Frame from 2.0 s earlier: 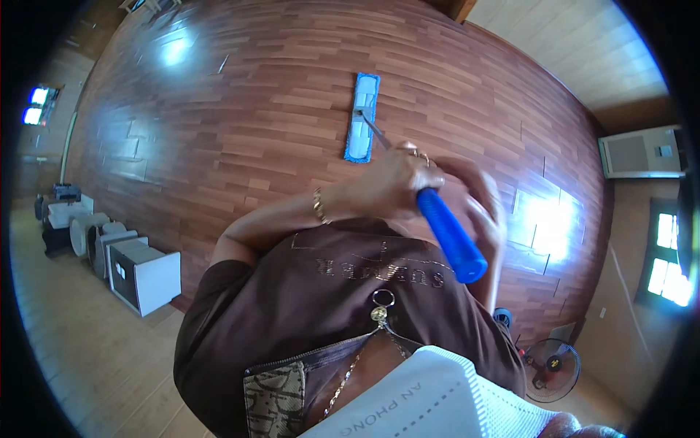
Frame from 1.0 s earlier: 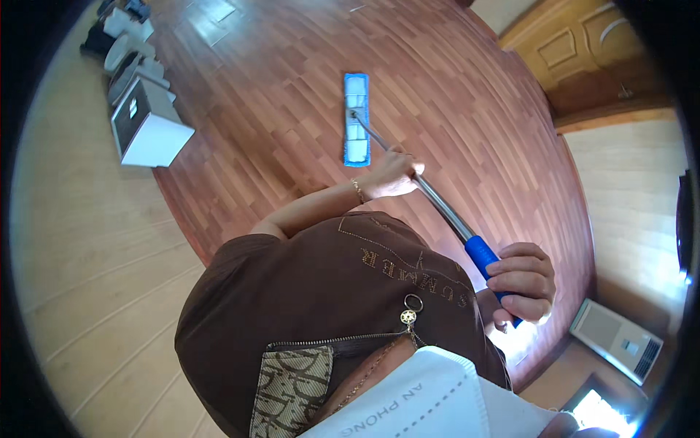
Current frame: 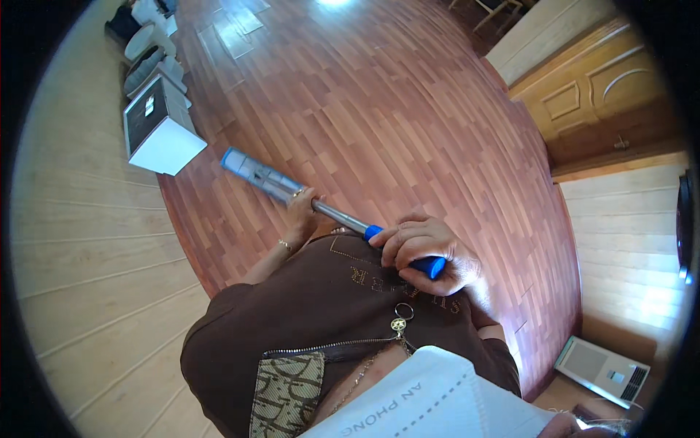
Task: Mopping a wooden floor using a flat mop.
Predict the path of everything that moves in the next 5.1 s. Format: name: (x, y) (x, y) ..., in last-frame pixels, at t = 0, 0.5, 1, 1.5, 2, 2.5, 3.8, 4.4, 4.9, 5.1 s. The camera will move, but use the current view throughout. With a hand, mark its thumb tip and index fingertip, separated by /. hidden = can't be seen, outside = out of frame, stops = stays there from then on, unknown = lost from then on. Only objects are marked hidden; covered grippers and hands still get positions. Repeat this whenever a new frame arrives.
flat mop with blue head and blue-grip metal handle: (320, 207) (397, 173) (492, 254) (506, 296) (498, 187) (444, 97) (526, 268) (511, 330) (540, 286) (555, 254)
left hand: (324, 197)/(315, 201) (397, 169)/(387, 168) (477, 251)/(469, 246) (482, 295)/(484, 290) (478, 196)/(478, 188) (431, 110)/(426, 104) (490, 279)/(490, 269) (479, 329)/(480, 332) (514, 291)/(514, 293) (532, 259)/(531, 260)
right hand: (401, 273)/(405, 269) (423, 247)/(426, 241) (495, 336)/(512, 329) (521, 379)/(516, 377) (519, 236)/(521, 237) (474, 134)/(479, 131) (551, 323)/(558, 322) (532, 347)/(521, 355) (562, 301)/(558, 307) (577, 280)/(577, 282)

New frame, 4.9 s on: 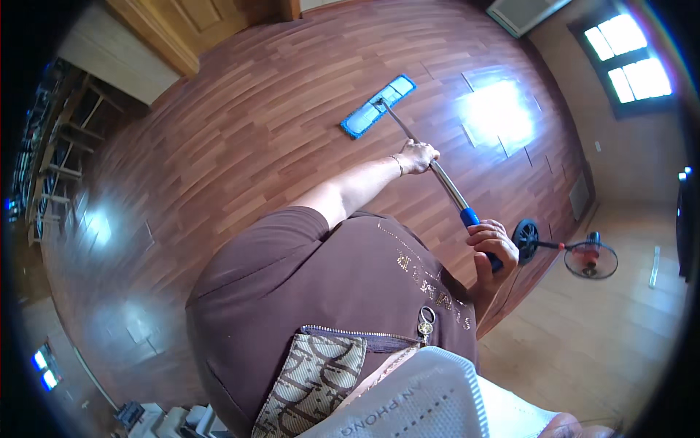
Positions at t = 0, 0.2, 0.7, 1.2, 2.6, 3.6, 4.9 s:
flat mop with blue head and blue-grip metal handle: (436, 168) (394, 131) (270, 127) (169, 182) (360, 52) (425, 70) outside
left hand: (429, 164)/(432, 163) (392, 133)/(393, 133) (292, 131)/(284, 133) (228, 181)/(212, 158) (376, 64)/(367, 50) (404, 31)/(403, 26) outside
right hand: (474, 253)/(478, 247) (455, 204)/(459, 196) (343, 145)/(339, 132) (240, 240)/(221, 209) (350, 77)/(347, 76) (419, 96)/(426, 102) (282, 28)/(290, 24)

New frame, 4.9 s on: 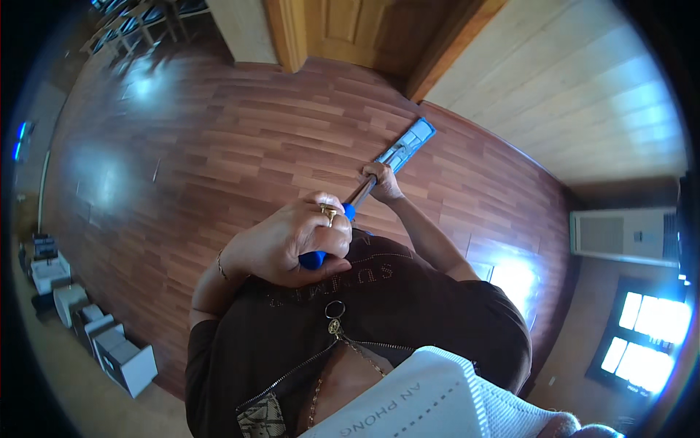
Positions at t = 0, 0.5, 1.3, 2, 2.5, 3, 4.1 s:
flat mop with blue head and blue-grip metal handle: (369, 184) (299, 137) (253, 253) (242, 264) (267, 250) (197, 223) (144, 237)
left hand: (345, 270)/(336, 260) (315, 192)/(302, 191) (352, 275)/(316, 292) (260, 388)/(238, 380) (216, 346)/(213, 342) (149, 305)/(149, 307) (132, 208)/(123, 222)
right hand: (358, 181)/(368, 182) (294, 151)/(303, 143) (266, 263)/(262, 260) (255, 246)/(264, 237) (293, 226)/(299, 223) (229, 215)/(237, 206) (179, 253)/(176, 249)

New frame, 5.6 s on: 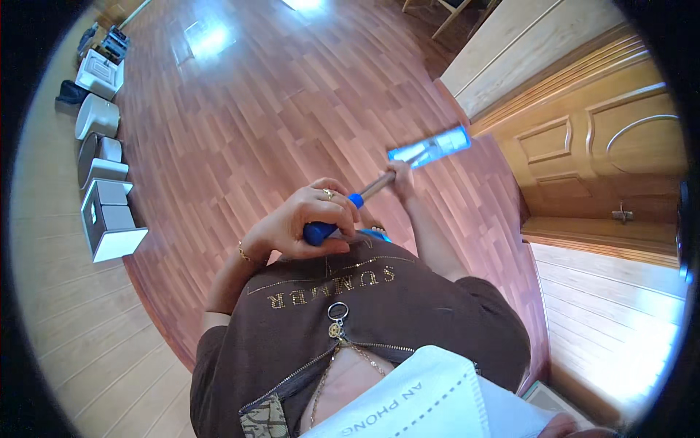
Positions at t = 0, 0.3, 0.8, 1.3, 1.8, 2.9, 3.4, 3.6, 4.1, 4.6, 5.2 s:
flat mop with blue head and blue-grip metal handle: (386, 178) (382, 182) (354, 141) (321, 67) (317, 19) (278, 61) (205, 105) (185, 135) (175, 163) (183, 147) (245, 232)
left hand: (346, 250)/(345, 238) (319, 183)/(321, 178) (276, 124)/(273, 123) (306, 64)/(300, 62) (386, 31)/(371, 25) (295, 76)/(294, 79) (224, 112)/(221, 116) (205, 138)/(201, 145) (196, 171)/(195, 174) (221, 148)/(216, 152) (294, 222)/(281, 216)
right hand: (381, 169)/(390, 174) (391, 184)/(395, 194) (360, 167)/(366, 164) (316, 91)/(324, 83) (352, 39)/(339, 23) (284, 46)/(292, 44) (211, 87)/(215, 83) (191, 113)/(194, 108) (176, 128)/(178, 126) (159, 151)/(173, 145) (196, 352)/(205, 348)

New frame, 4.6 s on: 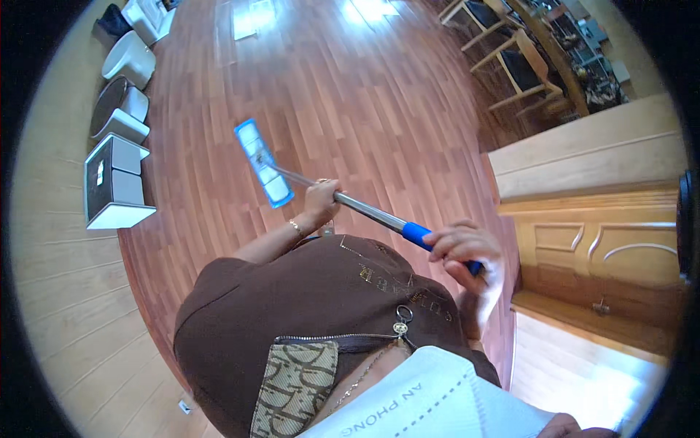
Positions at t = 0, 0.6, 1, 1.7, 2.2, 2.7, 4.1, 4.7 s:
flat mop with blue head and blue-grip metal handle: (342, 198) (400, 313) (380, 376) (216, 325) (163, 331) (174, 339) (206, 372) (306, 376)
left hand: (345, 193)/(335, 194) (399, 290)/(393, 284) (384, 353)/(380, 349) (247, 299)/(244, 297) (184, 307)/(183, 307) (192, 310)/(193, 311) outside outside
right hand: (442, 269)/(450, 265) (393, 428)/(406, 423) outside outside/(254, 430) (176, 395)/(179, 388) (190, 404)/(194, 402) (213, 331)/(220, 330) (299, 323)/(303, 320)

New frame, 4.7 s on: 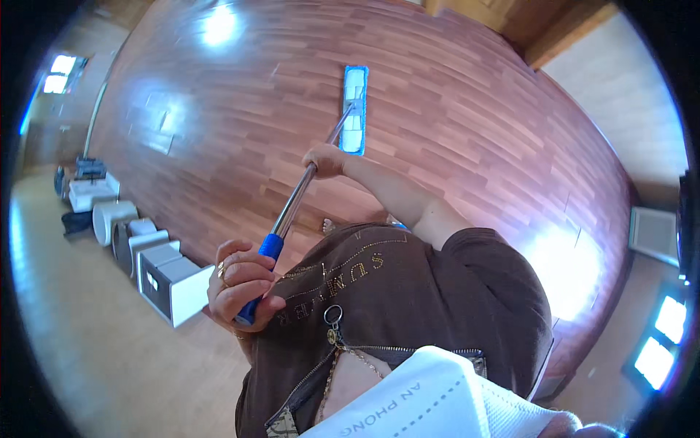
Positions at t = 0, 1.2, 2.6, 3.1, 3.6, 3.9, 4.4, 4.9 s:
flat mop with blue head and blue-grip metal handle: (308, 174) (412, 259) (237, 313) (195, 271) (211, 284) (206, 310) (190, 322) (193, 324)
left hand: (293, 306)/(266, 283) (312, 382)/(317, 374) (216, 423)/(202, 414) (133, 331)/(132, 321) (129, 304)/(129, 298) (122, 300)/(122, 297) (109, 294)/(109, 293) (103, 317)/(102, 316)
right hand: (311, 175)/(312, 170) (396, 229)/(407, 234) (263, 287)/(261, 283) (243, 246)/(244, 245) (259, 264)/(261, 267) (259, 291)/(259, 290) (241, 308)/(244, 310) (241, 299)/(248, 302)

